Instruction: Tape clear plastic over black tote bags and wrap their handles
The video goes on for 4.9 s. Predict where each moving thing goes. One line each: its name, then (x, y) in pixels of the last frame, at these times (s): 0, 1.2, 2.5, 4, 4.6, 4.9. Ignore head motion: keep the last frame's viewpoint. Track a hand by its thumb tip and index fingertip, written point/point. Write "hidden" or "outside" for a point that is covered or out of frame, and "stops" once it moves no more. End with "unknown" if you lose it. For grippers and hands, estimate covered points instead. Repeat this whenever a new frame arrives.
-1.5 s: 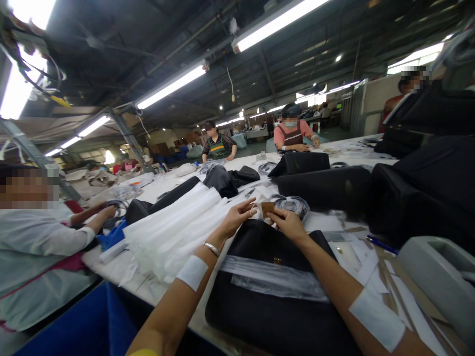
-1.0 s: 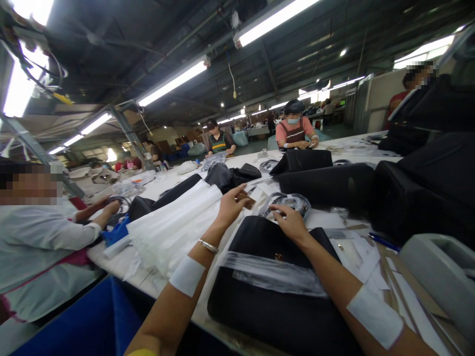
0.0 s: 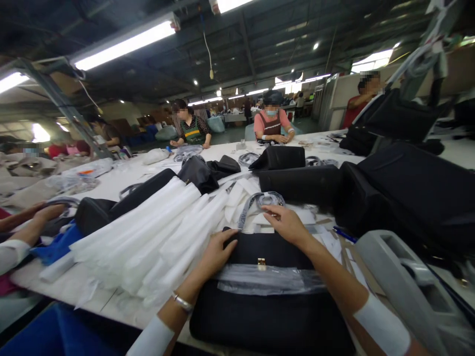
left hand: (237, 243)/(240, 233) (261, 242)/(264, 242) (271, 231)/(278, 230) (256, 249)/(255, 239) (258, 242)/(258, 243) (260, 246)/(260, 245)
right hand: (268, 214)/(262, 208) (295, 229)/(290, 229) (283, 228)/(277, 224) (268, 236)/(262, 235) (267, 236)/(269, 241) (264, 225)/(264, 225)

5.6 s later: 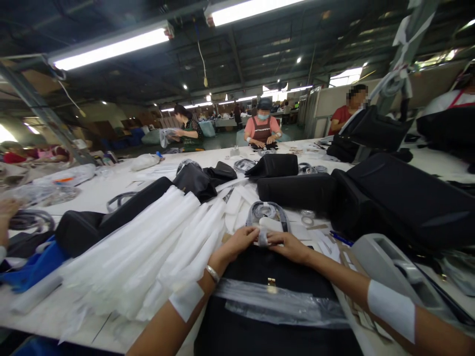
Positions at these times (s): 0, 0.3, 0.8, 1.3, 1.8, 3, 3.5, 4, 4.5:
black tote bag with gold clasp and clear plastic strip: (273, 302) (274, 305) (275, 312) (277, 316) (280, 312) (279, 318) (279, 323) (282, 323) (278, 317)
left hand: (259, 231)/(262, 233) (264, 243)/(262, 227) (272, 250)/(272, 240) (260, 255)/(273, 253) (272, 296)/(265, 295) (264, 277)/(264, 276) (270, 306)/(256, 304) (256, 332)/(267, 316) (271, 338)/(277, 290)
right hand: (268, 247)/(260, 248) (273, 232)/(267, 234) (273, 230)/(269, 231) (282, 265)/(277, 264) (281, 284)/(274, 284) (279, 300)/(269, 301) (281, 302)/(272, 295) (312, 318)/(283, 310) (302, 325)/(276, 292)

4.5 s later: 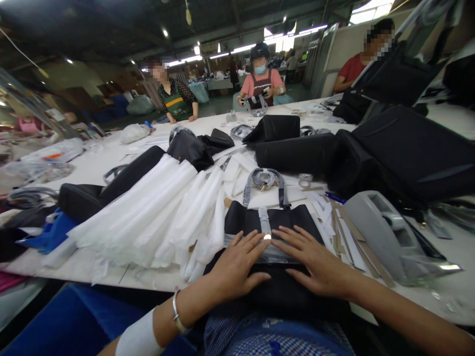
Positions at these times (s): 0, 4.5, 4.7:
black tote bag with gold clasp and clear plastic strip: (272, 259) (220, 131) (220, 131)
black tote bag with wrapped handles: (190, 148) (185, 122) (190, 84)
left hand: (265, 274)/(271, 240) (145, 69)/(142, 73) outside

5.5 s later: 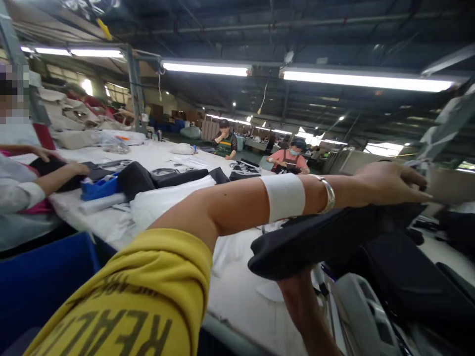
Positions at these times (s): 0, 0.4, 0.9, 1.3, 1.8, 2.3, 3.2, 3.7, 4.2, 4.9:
black tote bag with wrapped handles: (330, 237) (312, 216) (283, 247) (293, 262) (288, 297) (269, 278) (269, 273) (266, 266) (265, 263) (269, 264)
left hand: (423, 195)/(426, 187) (355, 170)/(343, 163) (253, 210)/(249, 202) (244, 240)/(239, 231) (243, 282)/(231, 257) (238, 282)/(219, 258) (239, 282)/(221, 262) (252, 290)/(249, 267) (253, 282)/(231, 243) (259, 291)/(255, 269)
right hand: (304, 263)/(282, 240) (303, 252)/(299, 237) (309, 272)/(308, 268) (332, 257)/(330, 247) (310, 287)/(304, 284) (241, 257)/(234, 251) (245, 233)/(253, 236) (256, 217)/(255, 224) (255, 233)/(255, 238) (246, 225)/(243, 234)

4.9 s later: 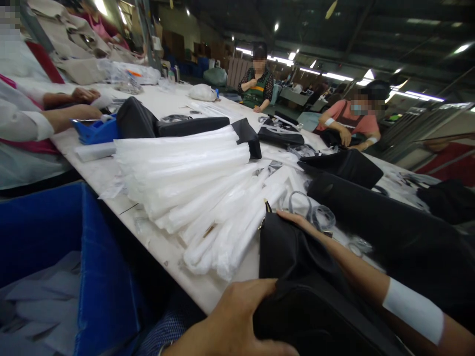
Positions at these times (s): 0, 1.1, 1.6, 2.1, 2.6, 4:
black tote bag with wrapped handles: (315, 297) outside outside (332, 313) (322, 280) (318, 278)
left hand: outside/(288, 299) (295, 285)/(260, 289) (299, 280)/(285, 284) (280, 318)/(267, 269) (302, 344)/(289, 307) (308, 350)/(287, 299)
right hand: (277, 210)/(270, 221) outside/(258, 305) (298, 280)/(278, 259) (283, 254)/(275, 250) (295, 281)/(276, 255) (285, 234)/(282, 237)

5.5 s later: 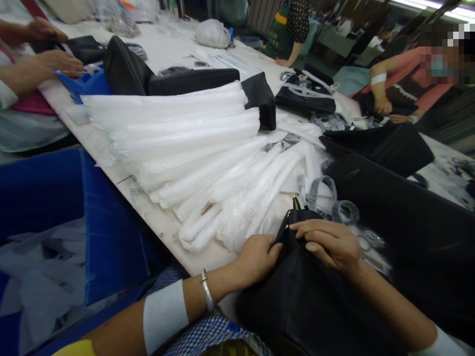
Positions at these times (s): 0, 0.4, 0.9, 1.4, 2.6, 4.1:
black tote bag with wrapped handles: (312, 297) (309, 294) (312, 289) (328, 321) (295, 311) (305, 331)
left hand: (280, 244)/(275, 255) (263, 238)/(269, 223) (251, 298)/(251, 291) (262, 317)/(267, 256) (257, 251)/(259, 233) (280, 300)/(297, 283)
right hand: (306, 245)/(304, 246) (285, 240)/(281, 232) (259, 219)/(269, 223) (258, 222)/(255, 218) (377, 352)/(373, 326) unknown

